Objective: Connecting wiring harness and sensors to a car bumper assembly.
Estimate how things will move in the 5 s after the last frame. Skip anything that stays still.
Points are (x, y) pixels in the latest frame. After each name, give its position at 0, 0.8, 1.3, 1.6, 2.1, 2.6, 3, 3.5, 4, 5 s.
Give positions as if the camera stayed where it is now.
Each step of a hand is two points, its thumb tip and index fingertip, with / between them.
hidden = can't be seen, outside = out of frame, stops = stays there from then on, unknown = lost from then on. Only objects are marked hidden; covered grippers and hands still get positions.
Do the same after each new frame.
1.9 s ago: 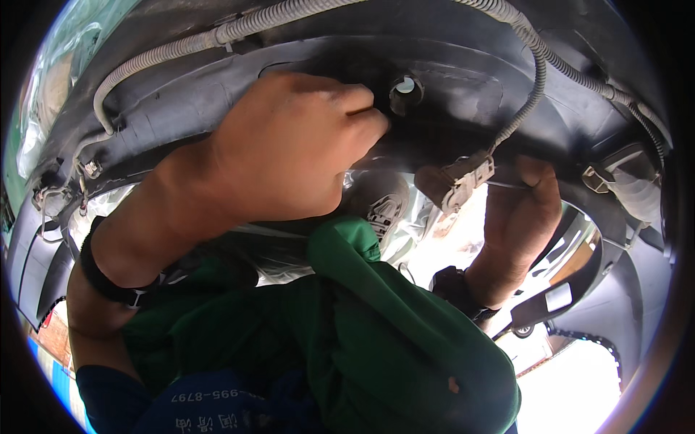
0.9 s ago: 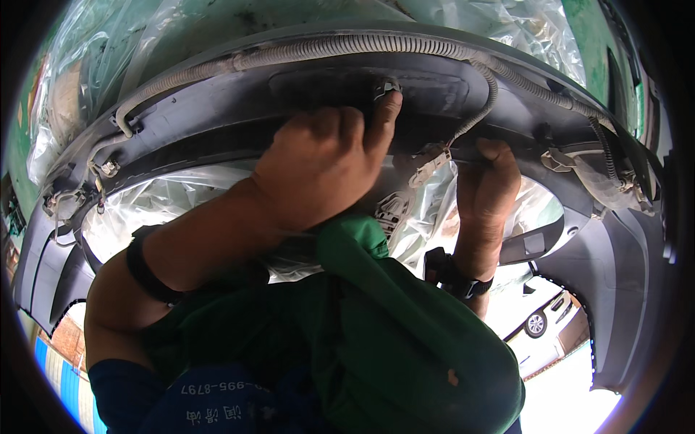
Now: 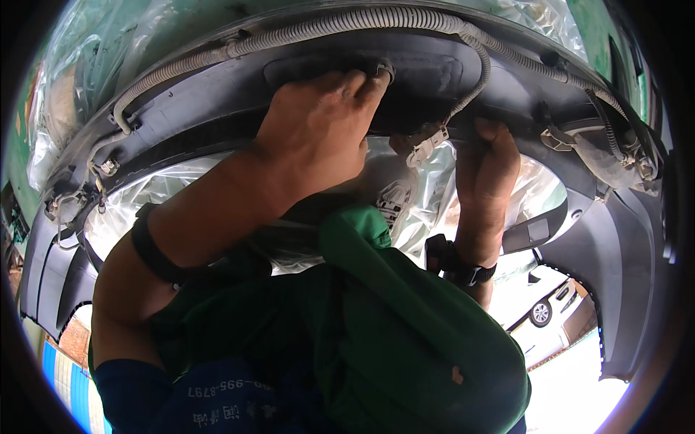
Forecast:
dark grey car bumper: (282, 69) (307, 54) (204, 95) (207, 94) (254, 96) (270, 81) (260, 97) stops
parking sensor with grey connector: (424, 145) (424, 145) (424, 145) (424, 145) (400, 129) (463, 113) (479, 123) (488, 126) (490, 121) (437, 105)
left hand: (357, 133)/(383, 70) (343, 116)/(369, 61) (369, 121)/(371, 98) (366, 113)/(371, 73) (333, 127)/(342, 107) (355, 128)/(356, 97) (452, 143)/(465, 106) (466, 129)/(481, 108) (468, 122)/(485, 102) (387, 99)/(388, 89)
right hand: (486, 123)/(473, 105) (462, 110)/(450, 104) (473, 97)/(463, 91) (467, 104)/(451, 104) (402, 137)/(398, 99) (458, 134)/(435, 92) (479, 141)/(455, 93) (493, 135)/(450, 107) (499, 132)/(442, 92) (440, 118)/(441, 92)

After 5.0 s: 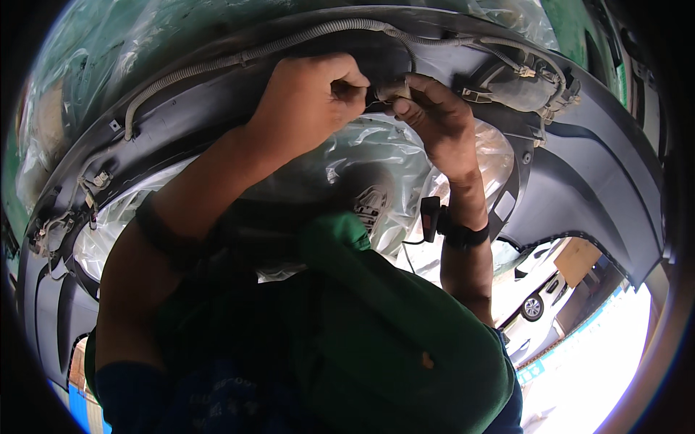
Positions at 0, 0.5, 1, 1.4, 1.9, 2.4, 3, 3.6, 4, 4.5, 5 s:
dark grey car bumper: (244, 92) (243, 89) (246, 90) (241, 96) (244, 96) (246, 96) (251, 93) (258, 90) (317, 77) (244, 97) (253, 113)
parking sensor with grey connector: (391, 91) (352, 84) (347, 82) (345, 80) (343, 77) (349, 77) (337, 79) (365, 73) (390, 75) stops
left hand: (350, 93)/(351, 85) (323, 113)/(313, 99) (324, 113)/(313, 100) (327, 112)/(316, 102) (324, 125)/(320, 103) (342, 119)/(327, 96) (346, 94)/(346, 77) (344, 90)/(335, 73) (271, 134)/(273, 94) (158, 155)/(158, 131) (169, 177)/(167, 167)
right hand: (396, 102)/(395, 81) (354, 90)/(359, 73) (353, 86)/(353, 76) (351, 79)/(353, 74) (350, 76)/(364, 74) (353, 80)/(376, 70) (350, 79)/(370, 74) (364, 119)/(378, 109) (499, 126)/(485, 113) (503, 126)/(500, 115) (545, 136)/(543, 127)

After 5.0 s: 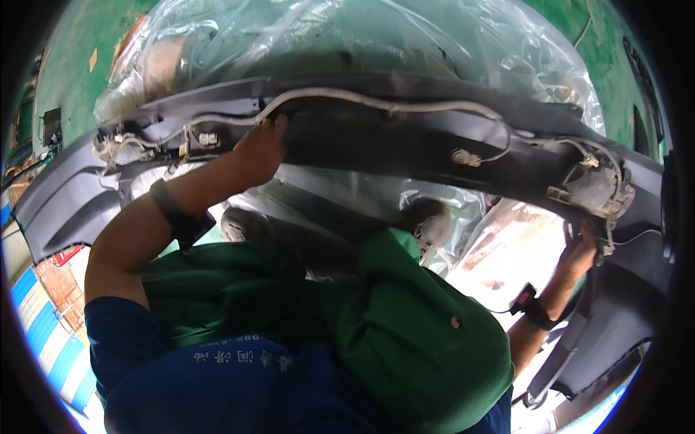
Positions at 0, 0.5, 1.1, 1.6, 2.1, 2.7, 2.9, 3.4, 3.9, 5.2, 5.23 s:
dark grey car bumper: (364, 136) (358, 112) (404, 138) (405, 105) (402, 18) (408, 8) (433, 16) (423, 55) (397, 52) (337, 85) (337, 85)
left hand: (273, 151)/(273, 142) (253, 133)/(253, 118) (237, 113)/(222, 97) (188, 46)/(177, 49) outside/(141, 22) outside/(137, 14) (147, 3)/(142, 21) (151, 6)/(148, 19) (145, 14)/(144, 18) (251, 30)/(237, 60) (262, 31)/(247, 60)
right hand: (590, 218)/(592, 209) (618, 174)/(615, 172) (574, 167)/(581, 170) (555, 107)/(556, 120) (594, 25)/(602, 36) (608, 31)/(606, 35) (589, 36)/(581, 28) (547, 69)/(537, 65) (538, 83)/(533, 80) (518, 116)/(516, 133) (519, 117)/(518, 133)

